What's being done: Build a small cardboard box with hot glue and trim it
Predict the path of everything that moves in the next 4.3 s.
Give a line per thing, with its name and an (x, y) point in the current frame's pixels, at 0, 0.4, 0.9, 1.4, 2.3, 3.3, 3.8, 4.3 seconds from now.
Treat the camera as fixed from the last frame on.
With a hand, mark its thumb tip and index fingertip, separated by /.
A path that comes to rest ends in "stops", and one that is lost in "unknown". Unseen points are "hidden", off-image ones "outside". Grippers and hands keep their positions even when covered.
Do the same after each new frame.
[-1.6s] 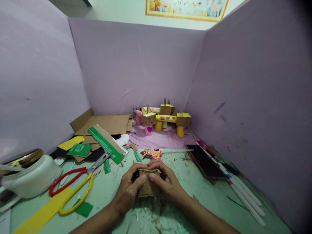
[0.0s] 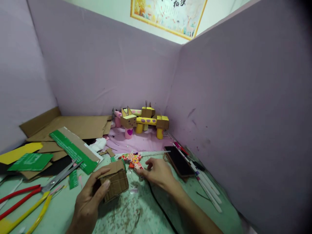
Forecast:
small brown cardboard box: (115, 181) (116, 181) (125, 190) (126, 194) (125, 193) (127, 188) (127, 188) (124, 190)
colorful patterned hot glue gun: (133, 160) (133, 149) (134, 152) stops
left hand: (106, 178)/(106, 172) (109, 179)/(109, 172) (122, 184)/(125, 176) (123, 188)/(125, 181) (123, 195)/(126, 192) (123, 201)/(124, 200) unknown
right hand: (141, 169)/(146, 168) (144, 158)/(142, 156) (128, 188)/(129, 171) (127, 188)/(130, 184) (127, 196)/(132, 193) (131, 200)/(133, 197) (126, 202)/(133, 196) (128, 202)/(135, 198)

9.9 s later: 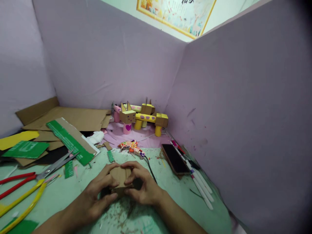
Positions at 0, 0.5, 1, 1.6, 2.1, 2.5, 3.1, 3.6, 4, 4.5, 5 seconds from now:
small brown cardboard box: (121, 180) (121, 181) (120, 180) (122, 179) (121, 181) (122, 179) (121, 179) (121, 188) (121, 192) stops
left hand: (116, 191)/(116, 189) (115, 194)/(115, 188) (115, 192)/(114, 186) (116, 192)/(117, 188) (114, 194)/(116, 185) (114, 191)/(114, 183) (117, 190)/(116, 181) (118, 185)/(121, 177) (118, 189)/(123, 180) (118, 190)/(123, 183) (117, 194)/(123, 186)
right hand: (125, 195)/(130, 188) (142, 172)/(142, 149) (128, 181)/(128, 155) (121, 199)/(121, 181) (147, 163)/(147, 146) (191, 126)/(202, 118) (122, 188)/(125, 171) (124, 182)/(124, 177) (123, 186)/(125, 182) (130, 191)/(129, 184) (128, 193)/(129, 187)

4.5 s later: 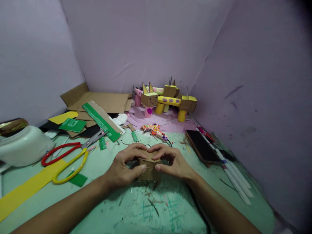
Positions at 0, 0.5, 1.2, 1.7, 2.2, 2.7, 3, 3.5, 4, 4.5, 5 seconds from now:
left hand: (144, 166)/(149, 160) (144, 169)/(149, 163) (143, 170)/(149, 164) (143, 169)/(148, 163) (144, 168)/(148, 161) (141, 166)/(142, 159) (141, 166)/(142, 159) (142, 168)/(146, 162) (144, 164)/(148, 158) stops
right hand: (156, 169)/(154, 163) (154, 170)/(155, 165) (154, 170)/(155, 167) (154, 170)/(156, 166) (155, 169)/(156, 165) (237, 117)/(236, 101) (292, 111)/(297, 86) outside (148, 165)/(149, 160) (151, 165)/(153, 163) (154, 167)/(154, 162)

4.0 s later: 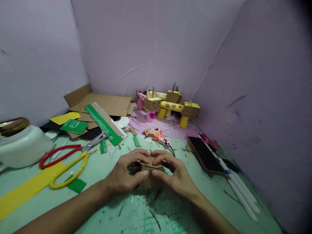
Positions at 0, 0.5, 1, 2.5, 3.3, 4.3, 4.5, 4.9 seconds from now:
small brown cardboard box: (152, 175) (152, 175) (152, 177) (152, 176) (150, 165) (148, 162) stops
left hand: (147, 172)/(151, 165) (147, 173)/(151, 168) (147, 173)/(151, 167) (147, 173)/(151, 166) (144, 170)/(148, 164) (143, 167)/(146, 168) stops
right hand: (151, 172)/(152, 167) (154, 173)/(156, 171) (158, 175)/(157, 170) (158, 175)/(157, 170) (156, 171)/(157, 170) (153, 169)/(156, 170) stops

